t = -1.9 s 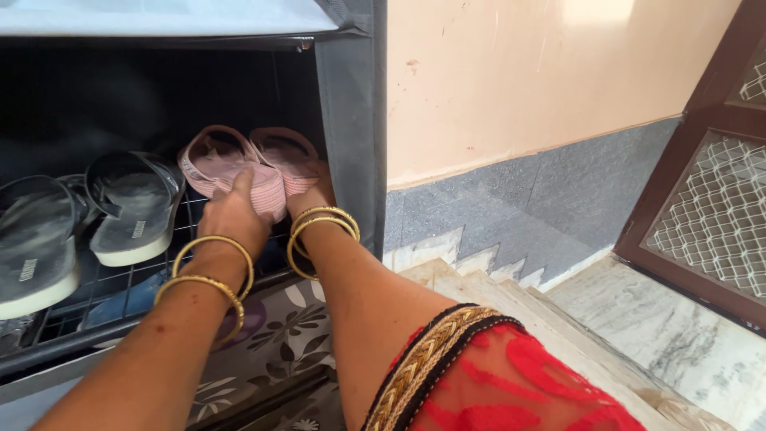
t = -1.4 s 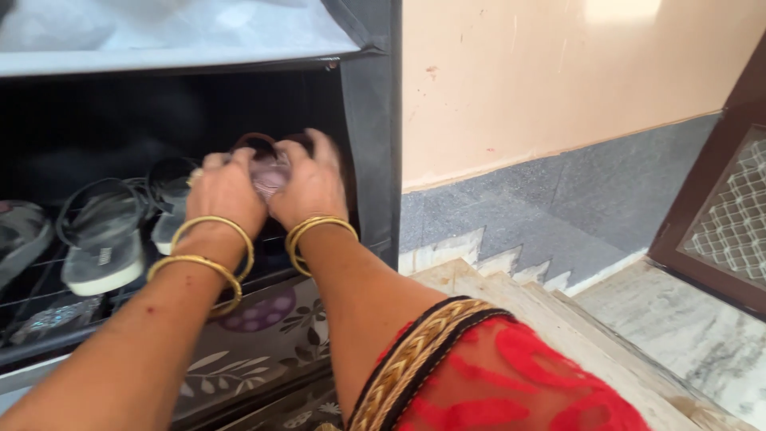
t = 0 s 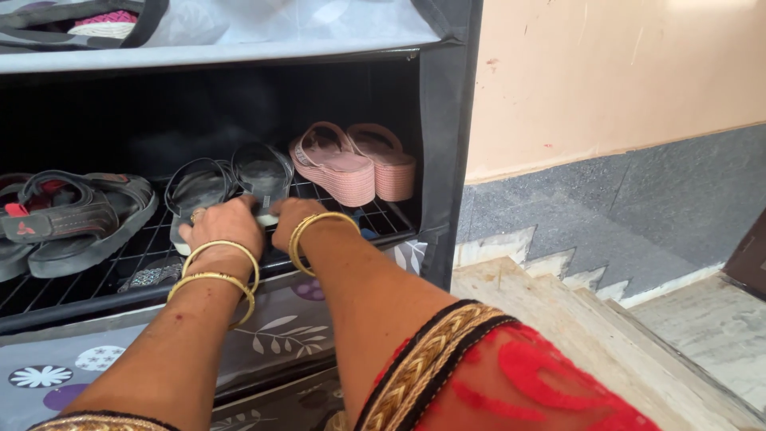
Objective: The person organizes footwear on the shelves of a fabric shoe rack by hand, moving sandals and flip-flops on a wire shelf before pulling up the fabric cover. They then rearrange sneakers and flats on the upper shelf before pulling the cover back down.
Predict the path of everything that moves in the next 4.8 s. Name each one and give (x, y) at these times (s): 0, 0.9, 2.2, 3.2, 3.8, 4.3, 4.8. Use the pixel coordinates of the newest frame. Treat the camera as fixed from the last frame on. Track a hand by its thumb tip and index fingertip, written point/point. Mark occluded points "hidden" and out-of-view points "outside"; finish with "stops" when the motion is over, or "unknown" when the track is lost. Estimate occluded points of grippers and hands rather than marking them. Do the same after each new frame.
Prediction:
black flip-flop: (262, 182) (269, 180) (282, 178) stops
left hand: (251, 221)/(255, 208) (307, 219)/(262, 204) (331, 203)/(290, 215) (225, 227)/(158, 227) (230, 218)/(190, 234) (258, 219)/(210, 231) (270, 227)/(218, 231)
right hand: (282, 236)/(271, 212) (319, 233)/(334, 210) (326, 236)/(332, 203) (261, 247)/(245, 229) (276, 232)/(279, 215) (293, 224)/(307, 201) (304, 228)/(309, 201)

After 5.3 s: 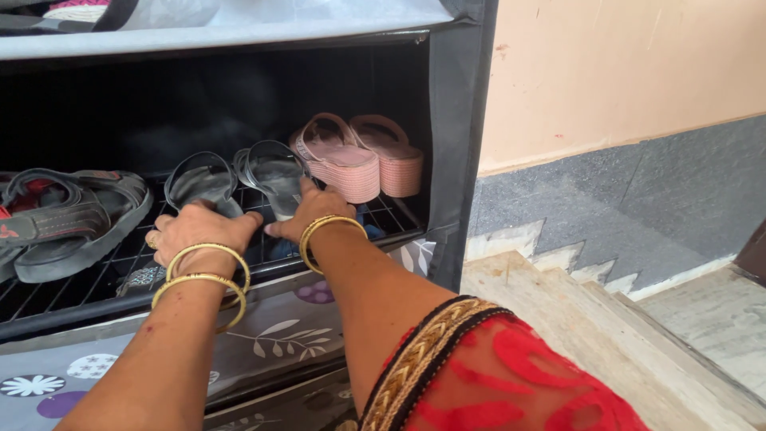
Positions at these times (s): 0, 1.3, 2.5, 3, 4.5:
gray sandal with red tab: (79, 223) (79, 223) (71, 217) (60, 212) (125, 206)
left hand: (260, 220)/(209, 221) (257, 223)/(217, 222) (73, 291)/outside (88, 255)/outside (89, 261)/(66, 204)
right hand: (268, 231)/(309, 186) (260, 233)/(289, 203) (80, 286)/(110, 199) (97, 269)/(100, 192) (139, 262)/(160, 158)

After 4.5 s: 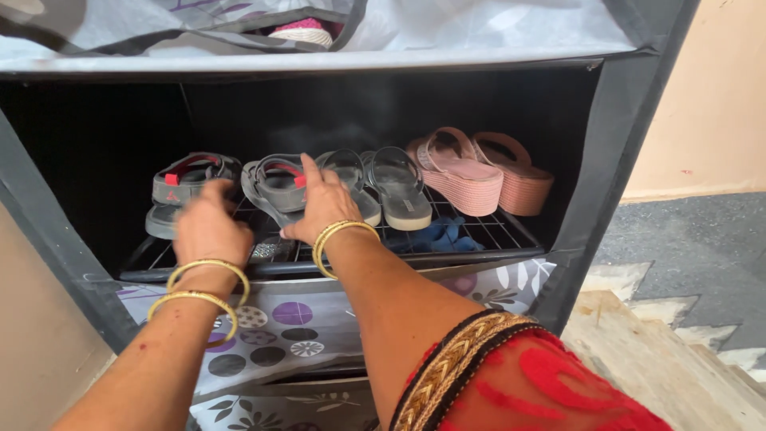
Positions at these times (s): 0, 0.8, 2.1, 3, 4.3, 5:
gray sandal with red tab: (186, 192) (191, 182) (211, 189) (210, 190) (219, 178) (207, 188)
gray sandal with red tab: (279, 189) (279, 191) (264, 193) (258, 200) (269, 185) (259, 188)
left hand: (247, 231)/(236, 182) (209, 225)/(173, 199) (234, 246)/(194, 193) (227, 231)/(156, 175) (265, 226)/(193, 172) (158, 250)/(105, 184)
right hand: (285, 238)/(310, 152) (295, 243)/(300, 170) (269, 234)/(284, 194) (268, 253)/(274, 167) (301, 222)/(294, 175) (201, 244)/(177, 210)

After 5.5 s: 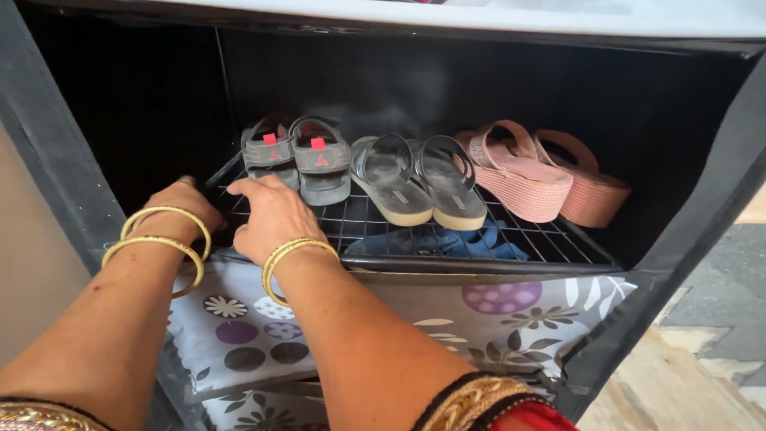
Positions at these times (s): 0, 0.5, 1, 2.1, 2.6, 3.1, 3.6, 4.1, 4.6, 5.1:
black flip-flop: (391, 181) (391, 181) (394, 166) (411, 163) (423, 161) stops
black flip-flop: (450, 183) (450, 183) (450, 183) (450, 183) (458, 168) (451, 162) (475, 166) stops
gray sandal with red tab: (268, 152) (268, 152) (278, 139) (279, 136) (301, 144) (301, 144) (301, 144) (301, 144) (301, 144) hidden
gray sandal with red tab: (321, 159) (321, 159) (337, 155) (331, 171) (352, 164) (360, 158) (379, 143) stops
fabric flap with circle pattern: (431, 14) (431, 14) (431, 14) (431, 14) (431, 14) (431, 14) (431, 14) (432, 11) (405, 9) outside
left hand: (224, 226)/(180, 184) (243, 189)/(207, 130) (340, 204)/(304, 123) (308, 196)/(257, 133) (352, 222)/(290, 135) (350, 212)/(316, 124) (356, 122)/(344, 94) (355, 31)/(340, 32) (357, 16)/outside outside
right hand: (250, 229)/(233, 185) (282, 187)/(256, 140) (372, 215)/(379, 179) (398, 222)/(398, 188) (410, 225)/(449, 198) (427, 213)/(440, 182) (413, 110)/(412, 71) outside outside outside

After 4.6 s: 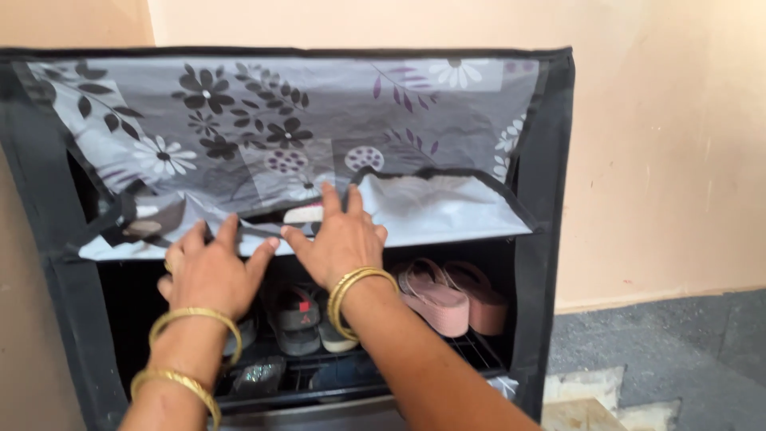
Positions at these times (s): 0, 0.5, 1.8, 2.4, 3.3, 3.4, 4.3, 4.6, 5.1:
fabric flap with circle pattern: (311, 230) (308, 221) (342, 383) stops
fabric flap with floral pattern: (293, 126) (293, 126) (301, 123) (309, 151) (318, 160) (318, 155) (282, 94) (317, 105) (371, 100)
pink knit shoe: hidden hidden (326, 257) (326, 257) (326, 257) (326, 257) (326, 257) (326, 257) (352, 276)
left hand: (276, 245)/(231, 218) (263, 211)/(250, 213) (255, 395)/(240, 395) (241, 210)/(248, 222) (239, 221)/(242, 256) (234, 216)/(241, 256) (246, 128)/(190, 109) (266, 118)/(204, 129) (357, 280)/(359, 251)
right hand: (289, 235)/(329, 183) (313, 211)/(355, 184) (312, 244)/(347, 230) (358, 172)/(428, 178) (433, 189)/(429, 187) (443, 183)/(423, 195) (367, 128)/(409, 94) (393, 124)/(409, 117) (380, 287)/(397, 239)

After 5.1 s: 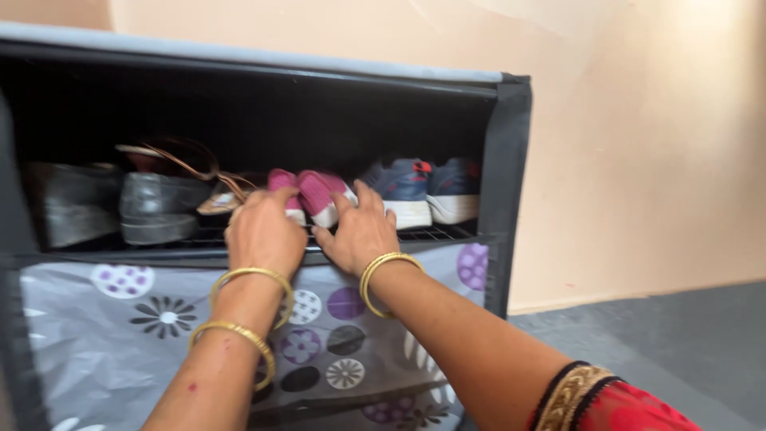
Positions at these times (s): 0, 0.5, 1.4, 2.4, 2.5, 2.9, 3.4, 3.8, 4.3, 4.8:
pink knit shoe: (285, 194) (291, 204) (282, 201) (283, 218) stops
pink knit shoe: (324, 196) (332, 203) (341, 205) (354, 199) (329, 205) stops
left hand: (291, 215)/(296, 189) (320, 234)/(306, 213) (311, 250)/(292, 176) (351, 241)/(345, 165) (386, 229)/(384, 156) (416, 225)/(385, 151) (425, 245)/(396, 165) (428, 244)/(394, 158) (427, 227)/(388, 170) (434, 258)/(411, 156)
right hand: (316, 231)/(336, 189) (336, 236)/(342, 227) (333, 254)/(351, 197) (395, 194)/(439, 171) (400, 177)/(444, 176) (415, 161)/(425, 192) (448, 212)/(492, 153) (452, 214)/(499, 175) (434, 224)/(490, 188) (438, 217)/(487, 182)

